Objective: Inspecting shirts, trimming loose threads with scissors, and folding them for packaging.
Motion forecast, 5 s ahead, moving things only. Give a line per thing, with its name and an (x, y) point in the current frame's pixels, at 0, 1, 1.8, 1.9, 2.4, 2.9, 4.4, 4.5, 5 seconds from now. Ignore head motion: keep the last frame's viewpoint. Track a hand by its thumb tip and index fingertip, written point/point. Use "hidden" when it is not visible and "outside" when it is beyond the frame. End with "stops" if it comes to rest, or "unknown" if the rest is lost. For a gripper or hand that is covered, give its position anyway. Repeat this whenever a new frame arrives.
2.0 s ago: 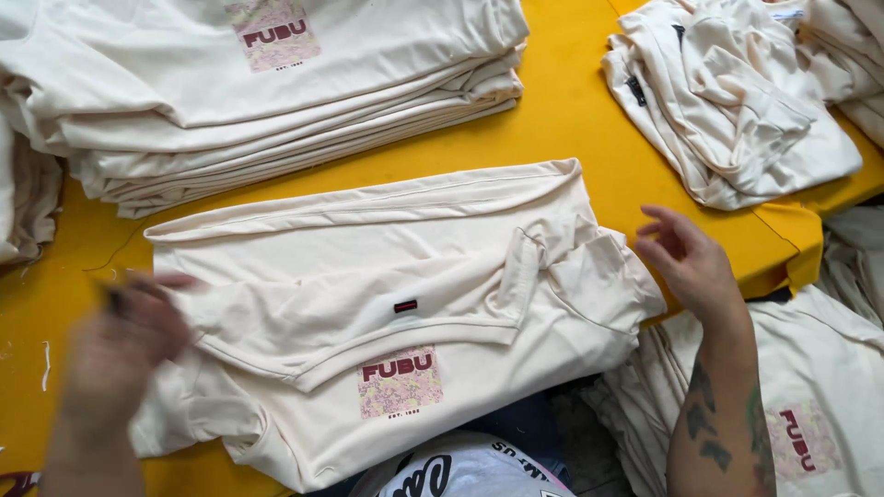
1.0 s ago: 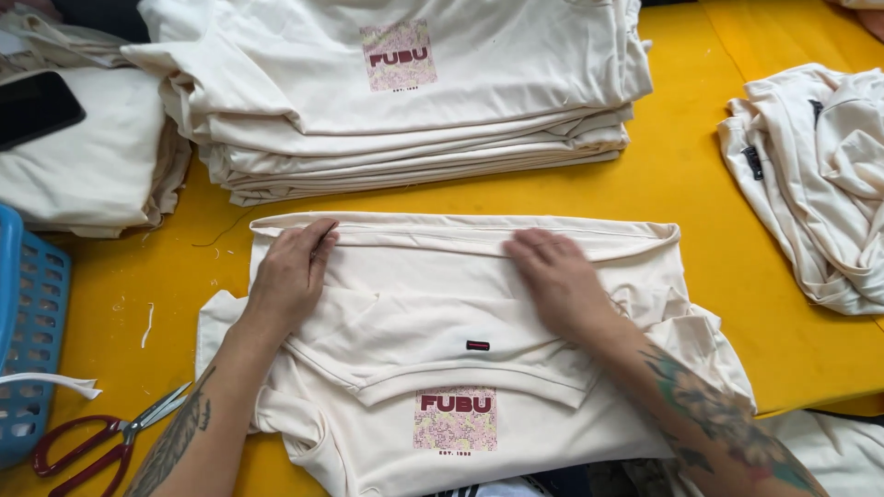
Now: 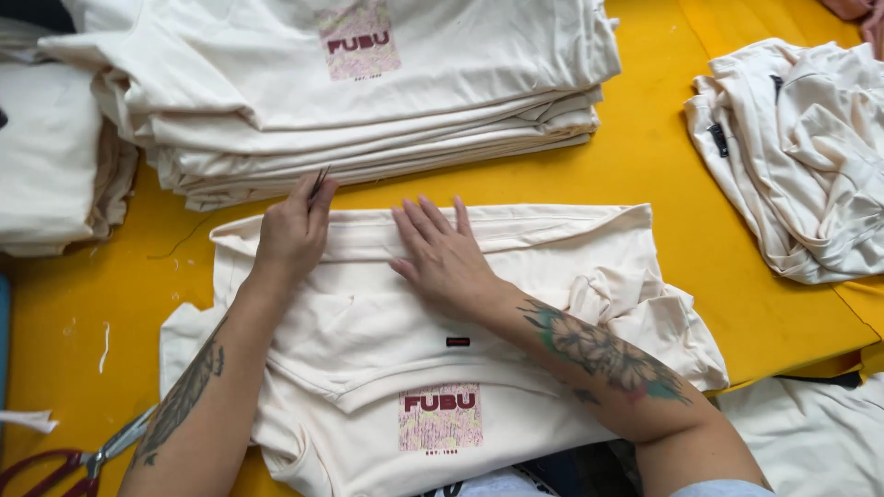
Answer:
pink thread snips with black blades: (318, 186) (299, 216) (255, 200) (266, 201) (251, 195) (254, 197) (242, 194) (234, 199) (166, 199)
left hand: (331, 185)/(332, 187) (321, 210)/(317, 176) (274, 195)/(265, 172) (294, 203)/(260, 168) (248, 200)/(267, 168) (250, 202)/(274, 173) (248, 199)/(253, 166) (246, 200)/(263, 182) (179, 179)/(214, 174)
right hand: (391, 262)/(395, 213) (451, 277)/(453, 220) (346, 277)/(347, 222) (349, 283)/(349, 227) (370, 262)/(364, 206) (377, 258)/(366, 205) (363, 267)/(354, 212) (361, 267)/(351, 206) (354, 277)/(350, 224)

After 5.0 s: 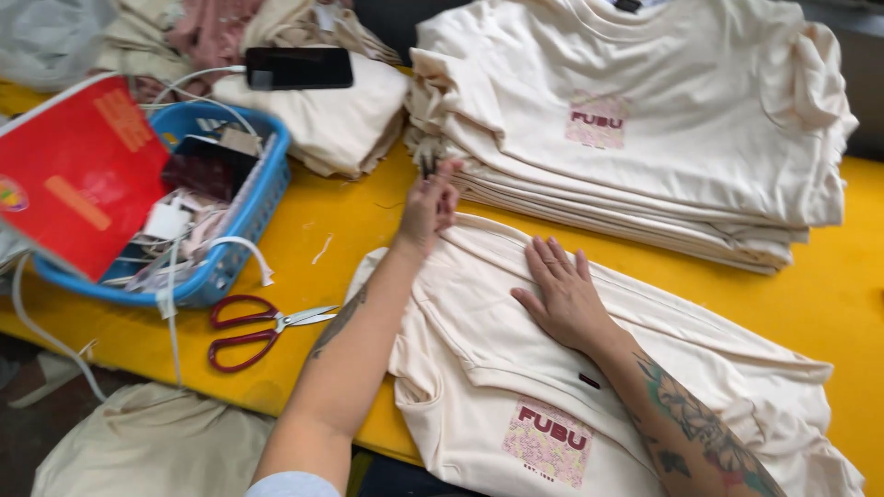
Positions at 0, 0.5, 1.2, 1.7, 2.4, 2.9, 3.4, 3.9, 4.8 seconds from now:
pink thread snips with black blades: (427, 171) (421, 169) (422, 178) (382, 158) (409, 171) (400, 171) stops
left hand: (446, 162)/(462, 169) (448, 172)/(446, 166) (443, 186)/(438, 189) (412, 159)/(413, 163) (434, 178)/(430, 180) (425, 173)/(427, 181) (418, 175)/(417, 188) (423, 174)/(422, 188) (422, 171)/(422, 175)
right hand: (512, 292)/(526, 250) (515, 294)/(527, 252) (515, 293)/(525, 251) (518, 295)/(525, 254) (517, 295)/(523, 254) (360, 431)/(352, 285) (513, 250)/(514, 282) (415, 278)/(398, 257) (422, 237)/(430, 223)

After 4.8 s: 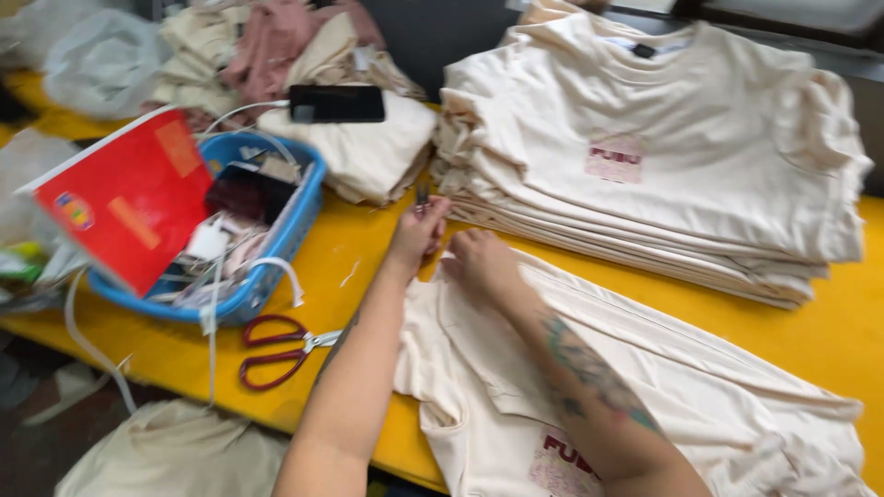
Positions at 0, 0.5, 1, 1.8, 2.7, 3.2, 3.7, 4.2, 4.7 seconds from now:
right hand: (446, 263)/(454, 250) (454, 239)/(470, 231) (454, 239)/(478, 199) (456, 237)/(485, 197) (436, 262)/(445, 208) (438, 264)/(445, 209) stops

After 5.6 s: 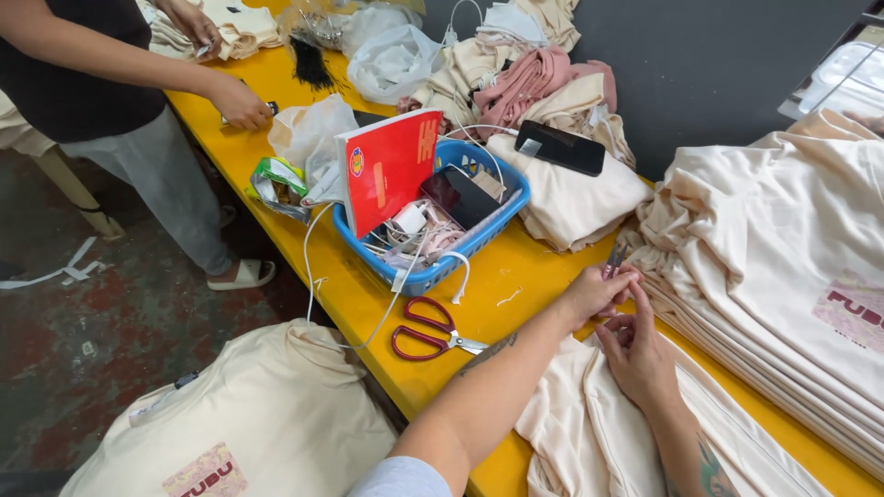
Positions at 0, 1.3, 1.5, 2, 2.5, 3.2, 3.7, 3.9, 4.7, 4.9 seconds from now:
cream FUBU T-shirt: (649, 428) (649, 428) outside outside outside outside outside outside outside outside
pink thread snips with black blades: (612, 264) (613, 265) (648, 305) (687, 318) (636, 390) (643, 474) (708, 487) (707, 483) (624, 357) (596, 291)
left hand: (634, 274)/(634, 283) (623, 282)/(624, 281) (657, 317)/(657, 309) (709, 330)/(695, 353) (655, 373)/(692, 395) outside/(675, 467) (696, 496)/(731, 471) (695, 495)/(728, 469) (622, 371)/(630, 377) (617, 300)/(605, 287)
right hand: (601, 332)/(631, 282) (610, 425)/(628, 394) (582, 457)/(571, 424) (696, 402)/(640, 388) outside (759, 494)/(769, 493) (706, 476)/(720, 463) (699, 473)/(713, 460) outside/(745, 490) outside

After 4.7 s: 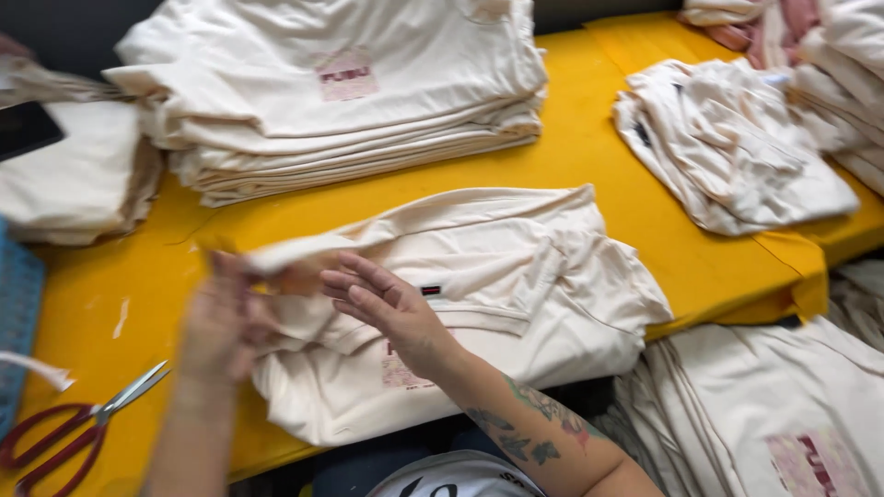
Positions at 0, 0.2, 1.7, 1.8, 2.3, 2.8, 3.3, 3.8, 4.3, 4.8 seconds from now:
cream FUBU T-shirt: (449, 304) (431, 299) (418, 295) (419, 293) (418, 293) (418, 295) (421, 287) (427, 294) (472, 260) (457, 267)
pink thread snips with black blades: (221, 262) (138, 241) (511, 348) (519, 346) (490, 324) (552, 276) (567, 274) (539, 263) (122, 291) (156, 335)
left hand: (231, 273)/(246, 268) (159, 231)/(150, 228) (541, 356)/(553, 340) (548, 370)/(556, 346) (517, 341)/(503, 301) (555, 289)/(568, 259) (566, 285)/(578, 256) (548, 269)/(561, 247) (133, 297)/(124, 278) (215, 321)/(217, 315)
right hand: (355, 290)/(342, 259) (533, 275)/(541, 244) (587, 264)/(590, 244) (594, 258)/(595, 234) (631, 261)/(641, 244) (597, 271)/(626, 251) (591, 276)/(616, 256) (613, 271)/(638, 252) (700, 129)/(694, 125) (297, 321)/(312, 311)

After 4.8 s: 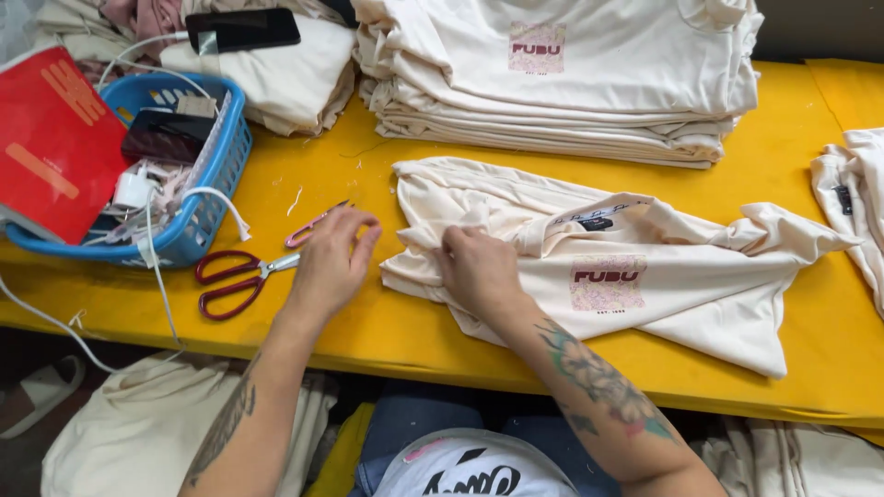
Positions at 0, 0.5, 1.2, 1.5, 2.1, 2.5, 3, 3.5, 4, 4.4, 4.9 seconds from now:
pink thread snips with black blades: (316, 224) (316, 224) (316, 224) (316, 224) (328, 213) (330, 190) (482, 270) (485, 278) (487, 279) (487, 277) (410, 244)
left hand: (379, 227)/(378, 223) (498, 306)/(494, 300) (420, 233)/(466, 221) (418, 241)/(465, 225) (331, 219)/(326, 188) (325, 192)/(325, 184) (468, 284)/(493, 252) (470, 288)/(492, 263) (472, 290)/(494, 265) (471, 287)/(494, 266) (432, 267)/(430, 255)
right hand: (434, 254)/(450, 251) (555, 255)/(546, 249) (590, 245)/(576, 240) (551, 289)/(527, 282) (505, 260)/(520, 251) (495, 265)/(507, 252) (501, 266)/(513, 255) (501, 267)/(514, 257) (499, 270)/(512, 257) (497, 271)/(511, 258) (538, 298)/(533, 283)

